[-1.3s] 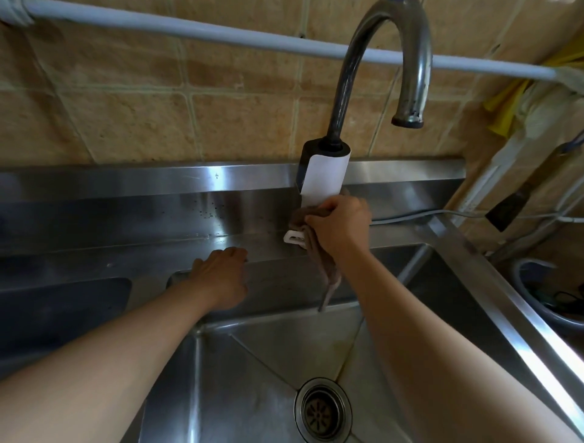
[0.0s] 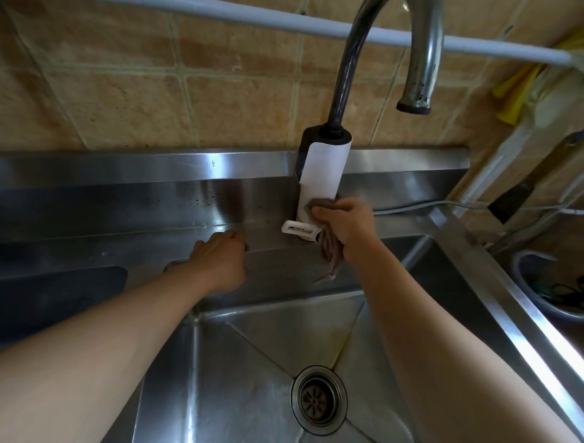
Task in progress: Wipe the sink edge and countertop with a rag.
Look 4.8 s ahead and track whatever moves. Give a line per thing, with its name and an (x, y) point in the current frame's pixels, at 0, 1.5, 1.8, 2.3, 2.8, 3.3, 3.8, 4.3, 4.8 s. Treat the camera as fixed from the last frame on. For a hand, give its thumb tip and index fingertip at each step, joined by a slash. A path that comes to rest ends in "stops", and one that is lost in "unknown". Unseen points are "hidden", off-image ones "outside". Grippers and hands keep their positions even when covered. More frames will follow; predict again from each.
brownish-gray rag: (328, 237) (337, 232) (309, 197) (302, 165) (361, 191) (345, 240) (298, 194) (232, 184) (219, 162)
left hand: (244, 267)/(246, 239) (235, 269)/(233, 234) (225, 265)/(228, 233) (220, 268)/(221, 244) (219, 270)/(221, 241) (224, 280)/(226, 251) (171, 278)/(171, 241) (65, 293)/(77, 239) (75, 279)/(95, 257)
right hand: (310, 210)/(322, 210) (342, 206)/(327, 207) (316, 196)/(314, 179) (313, 170)/(311, 161) (364, 194)/(362, 172) (341, 215)/(330, 197) (302, 207)/(298, 185) (230, 191)/(241, 176) (207, 188)/(207, 156)

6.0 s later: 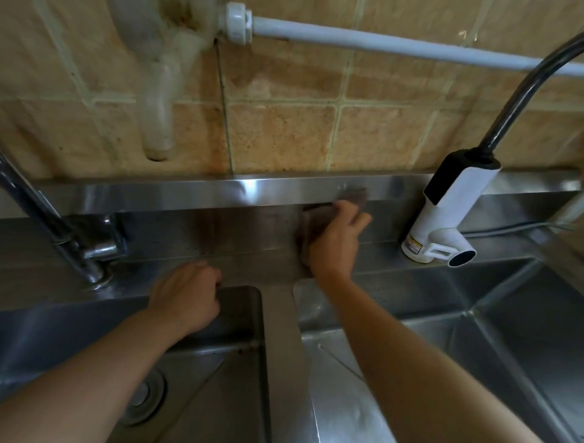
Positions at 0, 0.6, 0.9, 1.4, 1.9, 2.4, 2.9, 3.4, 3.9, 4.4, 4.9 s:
brownish-gray rag: (324, 220) (325, 236) (365, 232) (341, 237) (216, 243) (214, 232) (151, 187) (203, 209) (202, 243) (133, 260) (236, 257)
left hand: (215, 288)/(222, 276) (220, 286)/(223, 277) (221, 284)/(222, 276) (196, 297)/(212, 269) (149, 317)/(164, 287) (144, 330)/(161, 279) (77, 335)/(111, 282) (76, 332)/(105, 293) (78, 326)/(103, 290) (78, 326)/(101, 293) (81, 327)/(108, 285)
right hand: (315, 220)/(335, 202) (338, 234)/(353, 220) (366, 231)/(393, 225) (349, 234)/(381, 227) (233, 228)/(259, 222) (230, 222)/(251, 212) (155, 208)/(150, 180) (200, 218)/(210, 189) (212, 233)/(224, 225) (149, 239)/(158, 234) (243, 239)/(248, 229)

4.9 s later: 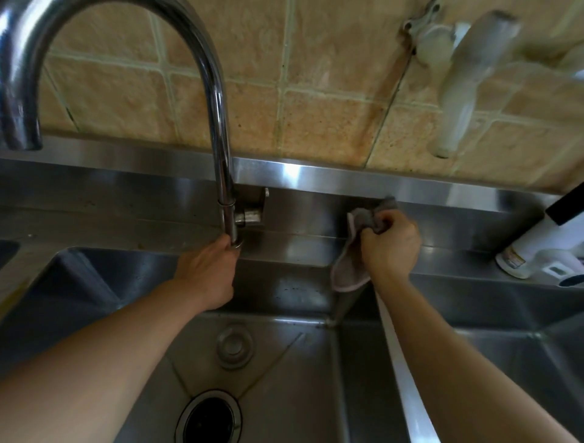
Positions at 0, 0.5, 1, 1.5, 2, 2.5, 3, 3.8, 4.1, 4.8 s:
brownish-gray rag: (358, 242) (372, 244) (286, 248) (244, 249) (337, 249) (369, 258) (461, 257) (385, 346) outside outside
left hand: (228, 279)/(244, 247) (218, 283)/(231, 259) (196, 287)/(211, 257) (196, 282)/(213, 247) (266, 282)/(279, 251) (322, 277)/(329, 244) (360, 278)/(365, 250) (358, 367)/(356, 309) outside/(376, 421) outside
right hand: (369, 227)/(373, 219) (369, 257)/(369, 244) (288, 266)/(290, 228) (250, 263)/(249, 228) (339, 267)/(348, 247) (374, 252)/(379, 243) (464, 261)/(470, 261) (399, 363)/(375, 326) outside outside

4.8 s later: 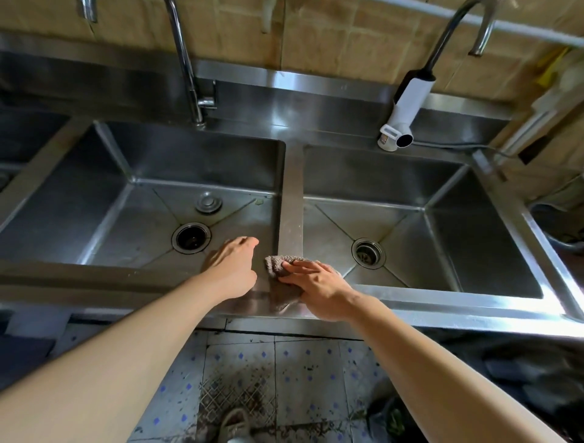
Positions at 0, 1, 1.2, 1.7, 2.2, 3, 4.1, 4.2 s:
brownish-gray rag: (284, 279) (438, 304) (497, 308) (392, 298) (351, 257) (303, 164) (306, 188) (300, 202)
left hand: (249, 269)/(257, 236) (327, 318)/(328, 286) (333, 320)/(332, 292) (346, 312)/(334, 273) (295, 232)/(296, 204) (302, 163)/(304, 161) (295, 180)/(292, 170) (295, 186)/(292, 175)
right hand: (294, 286)/(275, 270) (447, 326)/(440, 293) (506, 332)/(502, 298) (394, 315)/(386, 282) (355, 252)/(347, 243) (311, 148)/(299, 152) (302, 191)/(292, 190) (299, 198)/(289, 205)

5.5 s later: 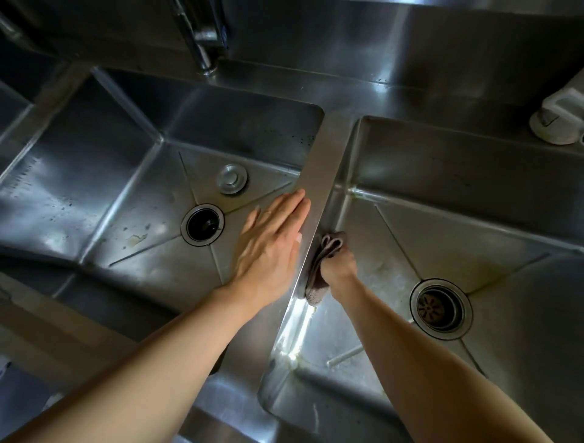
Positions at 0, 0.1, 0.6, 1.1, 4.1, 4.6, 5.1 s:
brownish-gray rag: (321, 263) (320, 264) (311, 288) (300, 311) (317, 380) (354, 402) (387, 429)
left hand: (296, 231)/(303, 202) (294, 232)/(302, 205) (279, 274)/(289, 238) (278, 277)/(284, 242) (257, 346)/(275, 301) (300, 357)/(297, 310) (317, 364)/(307, 323)
right hand: (329, 260)/(329, 252) (330, 270)/(320, 256) (314, 285)/(311, 267) (313, 316)/(299, 292) (319, 382)/(303, 370) (355, 418)/(339, 418) (397, 422)/(379, 432)

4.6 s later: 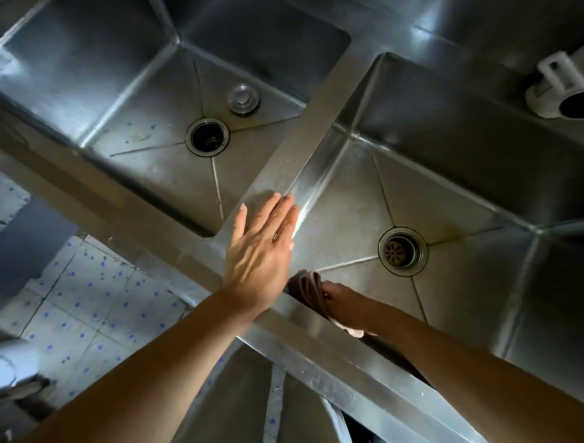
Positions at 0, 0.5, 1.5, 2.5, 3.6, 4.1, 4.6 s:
brownish-gray rag: (315, 297) (337, 310) (433, 368) (432, 368) (465, 385) outside outside
left hand: (282, 242)/(288, 206) (296, 247)/(294, 219) (394, 313)/(377, 312) (429, 338)/(407, 339) (466, 364)/(443, 362) (464, 364)/(453, 367) outside/(554, 373)
right hand: (312, 307)/(300, 307) (345, 307)/(330, 311) (440, 370)/(417, 369) (452, 379)/(433, 371) (487, 399)/(480, 400) outside outside

